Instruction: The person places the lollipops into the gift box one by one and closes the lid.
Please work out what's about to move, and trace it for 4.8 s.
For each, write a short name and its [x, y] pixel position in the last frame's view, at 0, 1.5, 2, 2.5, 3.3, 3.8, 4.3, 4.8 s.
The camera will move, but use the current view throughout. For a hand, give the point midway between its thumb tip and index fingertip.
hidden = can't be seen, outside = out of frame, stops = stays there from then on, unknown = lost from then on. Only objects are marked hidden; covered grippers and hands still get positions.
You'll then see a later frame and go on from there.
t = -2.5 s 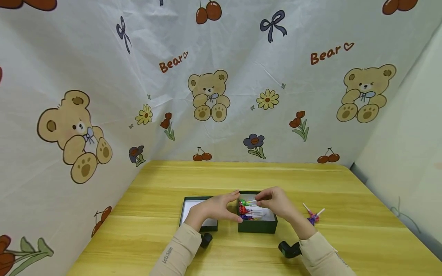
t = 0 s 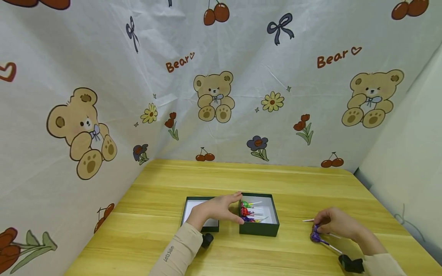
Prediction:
purple lollipop: [316, 228] [291, 207] [278, 204] [271, 204] [259, 205] [253, 212] [249, 216] [247, 219]
right hand: [321, 230] [292, 207] [280, 204] [273, 204] [261, 207] [254, 212] [251, 217] [250, 220]

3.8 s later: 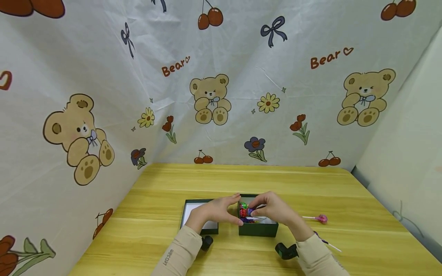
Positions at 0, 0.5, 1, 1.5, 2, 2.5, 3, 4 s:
purple lollipop: [251, 212] [247, 217] stops
right hand: [252, 213] [249, 218] [248, 221] [248, 220] [252, 216] [272, 208] [300, 205] [325, 219]

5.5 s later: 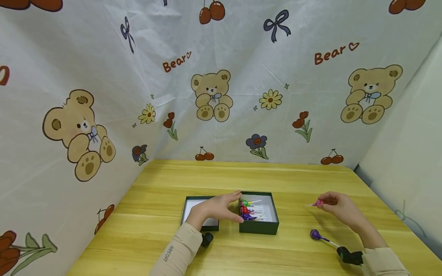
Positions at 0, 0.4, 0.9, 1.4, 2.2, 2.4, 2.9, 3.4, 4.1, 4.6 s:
pink lollipop: [318, 204] [317, 203] [309, 200] [302, 198] [278, 196] [271, 196] [257, 199] [252, 205] [250, 208] [250, 209]
right hand: [322, 205] [318, 201] [312, 200] [303, 197] [279, 197] [273, 196] [258, 199] [254, 205] [251, 207] [251, 210]

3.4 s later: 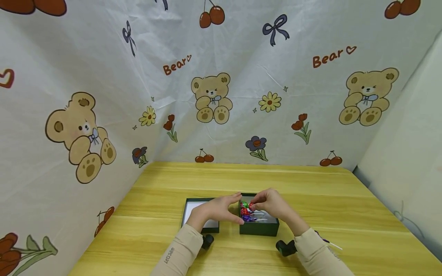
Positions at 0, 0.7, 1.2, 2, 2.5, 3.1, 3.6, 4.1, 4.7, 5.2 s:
purple lollipop: [321, 238] [321, 238] [321, 238] [321, 238] [321, 238] [321, 238] [319, 237] [315, 231] [302, 218] [287, 205]
right hand: [254, 206] [251, 209] [251, 212] [272, 201] [297, 208] [313, 226] [318, 234] [318, 232] [304, 219] [288, 206]

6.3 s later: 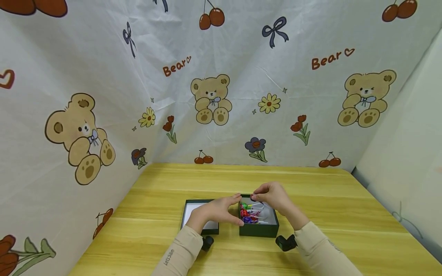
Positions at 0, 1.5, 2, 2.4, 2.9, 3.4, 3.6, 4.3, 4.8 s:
purple lollipop: [254, 198] [252, 206] [256, 210] [256, 210] [256, 210] [256, 210] [256, 210] [256, 210] hidden
dark green gift box lid: [200, 216] [200, 216] [200, 216] [200, 216] [201, 217] [201, 210] [209, 196] [250, 180] [260, 200]
right hand: [256, 197] [252, 204] [248, 201] [222, 214] [216, 226] [216, 219] [225, 203] [273, 182] [282, 216]

